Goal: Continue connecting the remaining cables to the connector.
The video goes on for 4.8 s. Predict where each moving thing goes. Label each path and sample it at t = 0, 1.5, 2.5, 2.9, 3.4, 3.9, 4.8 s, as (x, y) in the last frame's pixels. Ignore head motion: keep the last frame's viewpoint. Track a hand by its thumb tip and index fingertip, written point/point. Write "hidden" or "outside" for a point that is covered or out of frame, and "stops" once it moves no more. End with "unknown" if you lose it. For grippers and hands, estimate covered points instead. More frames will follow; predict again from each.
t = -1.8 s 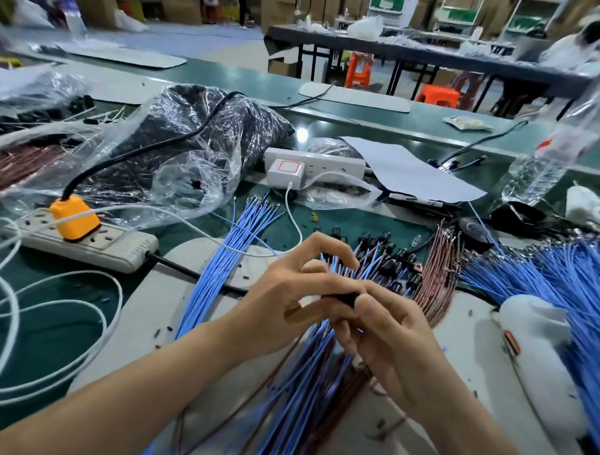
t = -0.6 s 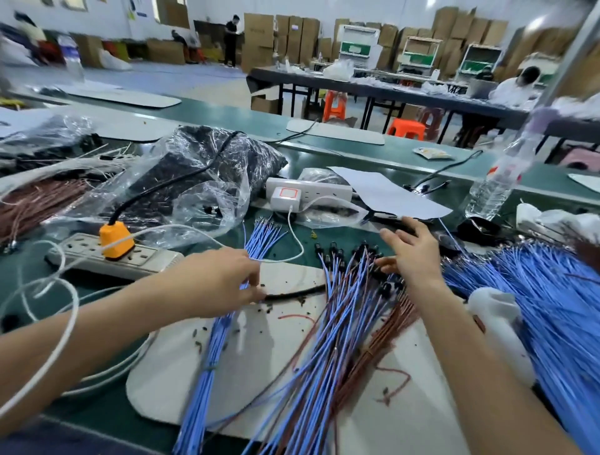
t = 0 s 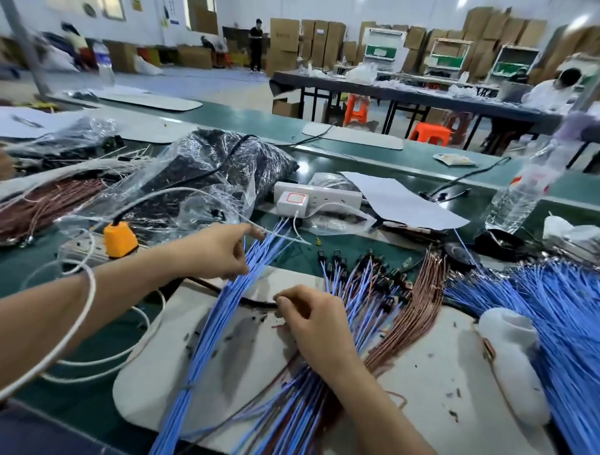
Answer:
black socket connector: hidden hidden hidden hidden (358, 269) (349, 279) (359, 280)
single blue wire: hidden hidden (354, 281) (430, 243) (480, 281) (459, 283) (444, 286)
left hand: (247, 268)/(264, 235) (235, 316)/(238, 288) (212, 214)/(217, 217) unknown
right hand: (279, 297)/(272, 301) (278, 236)/(269, 246) (386, 299)/(384, 291) (439, 253)/(441, 236) (513, 265)/(475, 246) (411, 280)/(416, 262) (431, 279)/(409, 279)

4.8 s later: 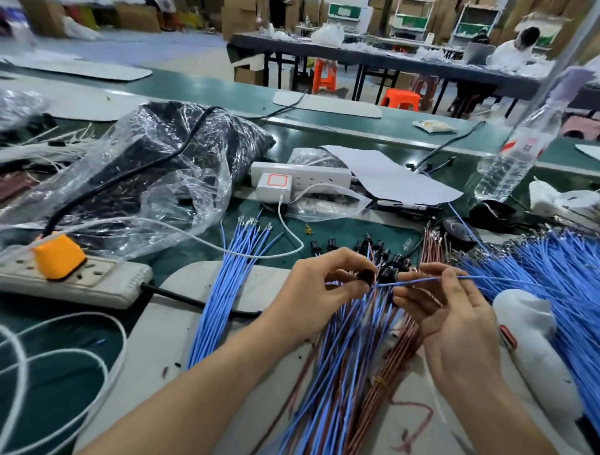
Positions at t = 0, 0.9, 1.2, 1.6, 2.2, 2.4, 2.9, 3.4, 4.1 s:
black socket connector: (366, 277) (369, 288) (374, 289) (423, 282) (497, 271) (464, 266) (400, 285) (392, 289) (395, 297)
single blue wire: (464, 277) (467, 284) (462, 307) (481, 297) (375, 245) (370, 256) (309, 241) stops
left hand: (366, 285)/(377, 270) (371, 296)/(380, 279) (374, 296)/(381, 274) (383, 297)/(378, 283) (237, 225)/(264, 215) (290, 216)/(306, 199) (387, 284)/(387, 272) (379, 288)/(380, 280) (385, 291)/(381, 285)
right hand: (446, 268)/(423, 271) (432, 274)/(403, 281) (393, 274)/(378, 262) (381, 289)/(375, 264) (507, 258)/(541, 268) (476, 250)/(491, 255) (386, 286)/(398, 268) (376, 290)/(388, 278) (376, 293)/(395, 292)

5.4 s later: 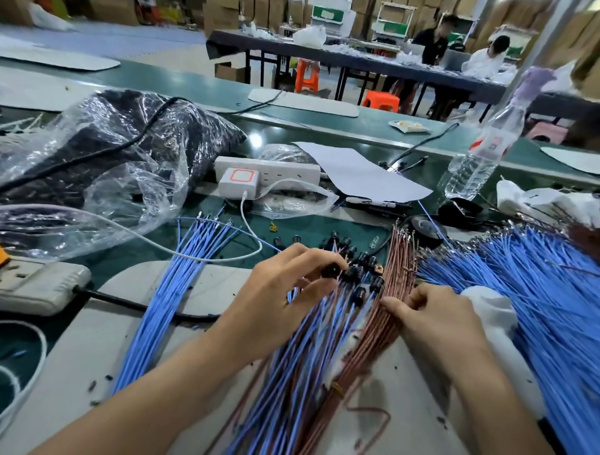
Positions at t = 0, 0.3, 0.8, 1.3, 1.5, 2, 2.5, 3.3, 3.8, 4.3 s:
black socket connector: (330, 271) (346, 300) (341, 306) (357, 339) (354, 346) (349, 326) (338, 290) (337, 289) (333, 280) (346, 285)
single blue wire: (255, 237) (271, 246) (272, 244) (287, 253) (289, 252) (281, 240) (267, 229) (269, 231) (253, 229) (256, 235)
single brown wire: hidden hidden (400, 275) (471, 247) (511, 249) (441, 253) (446, 222) (455, 227) (435, 332) (429, 395)
left hand: (335, 279)/(353, 263) (343, 305)/(359, 302) (348, 310)/(362, 313) (357, 343)/(374, 336) (350, 350)/(373, 344) (351, 329)/(369, 321) (343, 298)/(358, 286) (342, 298)/(354, 280) (340, 284)/(341, 267) (330, 278)/(333, 273)
right hand: (380, 292)/(404, 314) (382, 299)/(397, 319) (392, 281)/(394, 293) (451, 247)/(442, 244) (463, 249)/(461, 241) (369, 275)/(346, 279) (416, 248)/(393, 248) (402, 256)/(384, 260) (360, 277)/(347, 274) (336, 288)/(348, 274)

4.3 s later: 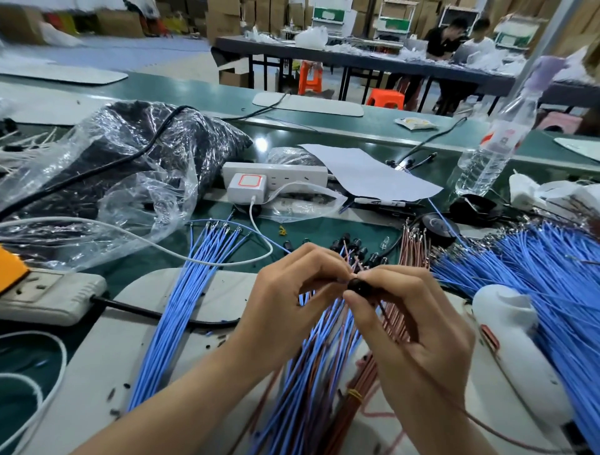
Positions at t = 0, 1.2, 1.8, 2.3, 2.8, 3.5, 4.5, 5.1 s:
black socket connector: (359, 287) (359, 288) (357, 286) (351, 280) (347, 279) (350, 285) (348, 286) (345, 285)
single brown wire: (450, 399) (453, 401) (449, 392) (452, 364) (481, 305) (485, 282) (486, 277) (474, 285)
left hand: (343, 279)/(345, 275) (341, 282)/(344, 277) (340, 285)/(343, 279) (346, 281)/(355, 266) (345, 281)/(356, 264) (341, 288)/(357, 272) stops
right hand: (349, 290)/(361, 276) (345, 290)/(356, 277) (343, 293)/(366, 281) (375, 274)/(393, 265) (397, 272)/(412, 253) (386, 269)/(380, 271) (353, 277)/(356, 284) (374, 272)/(365, 289)

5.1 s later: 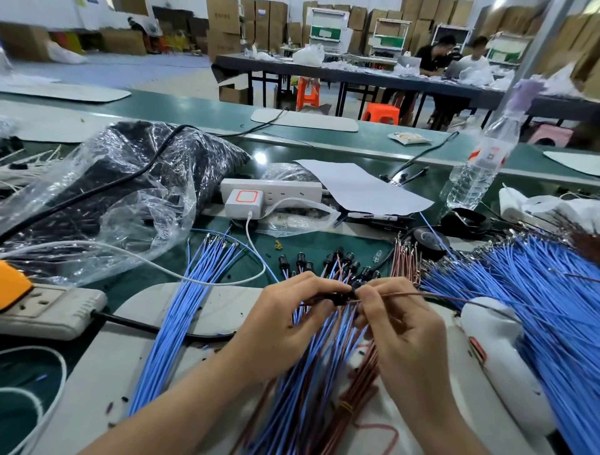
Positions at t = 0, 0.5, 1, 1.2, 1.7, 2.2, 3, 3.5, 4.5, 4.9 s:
black socket connector: (336, 298) (339, 311) (339, 308) (341, 313) (316, 268) (290, 250) (308, 261) (335, 284) (350, 297) (350, 299)
single blue wire: (257, 255) (258, 256) (259, 256) (258, 256) (240, 243) (239, 239) (247, 245) (250, 247) (254, 257) (259, 253)
single brown wire: (455, 299) (462, 299) (446, 306) (447, 312) (326, 302) (308, 354) (317, 368) (336, 370) (362, 407) (360, 400)
left hand: (331, 299)/(349, 285) (335, 318)/(348, 302) (335, 313)/(348, 297) (336, 318)/(352, 300) (320, 283)/(321, 264) (286, 254)/(301, 237) (306, 271)/(324, 252) (336, 296)/(351, 272) (346, 303)/(359, 280) (345, 303)/(359, 283)
right hand: (362, 287)/(354, 303) (415, 268)/(385, 305) (396, 280)/(369, 304) (390, 278)/(356, 294) (326, 315)/(320, 305) (310, 401)/(316, 407) (301, 364)/(297, 378) (329, 312)/(334, 320) (338, 305)/(343, 291) (340, 309)/(342, 293)

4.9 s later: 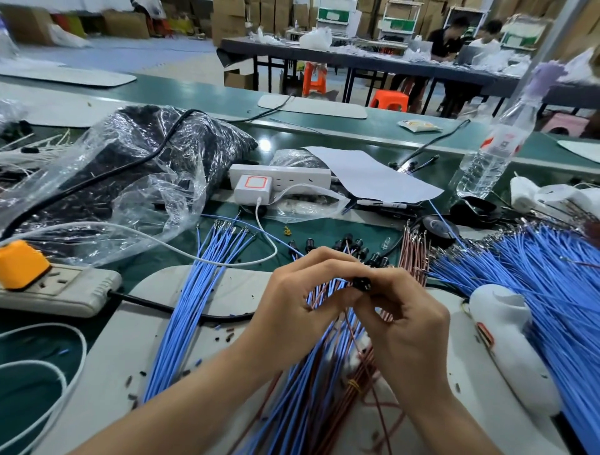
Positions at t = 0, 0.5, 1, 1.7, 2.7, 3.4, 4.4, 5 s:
black socket connector: (361, 283) (361, 284) (363, 288) (310, 239) (347, 275) (350, 288) (355, 297) (347, 286)
single blue wire: (272, 236) (271, 241) (275, 242) (244, 222) (268, 238) stops
single brown wire: (370, 380) (373, 387) (374, 389) (366, 341) (408, 359) (390, 332) (415, 370) (412, 364)
small clear bulb: hidden hidden hidden hidden (365, 250) hidden (366, 294) (375, 279)
left hand: (356, 287)/(371, 267) (358, 291)/(372, 269) (359, 291)/(371, 274) (314, 246)/(321, 232) (338, 287)/(354, 266) (351, 297)/(360, 272) (362, 303)/(364, 296) (354, 291)/(354, 284)
right hand: (350, 294)/(353, 277) (349, 293)/(348, 275) (351, 291)/(348, 283) (322, 200)/(314, 196) (364, 253)/(366, 243) (365, 286)/(357, 275) (369, 290)/(365, 296) (385, 281)/(377, 275)

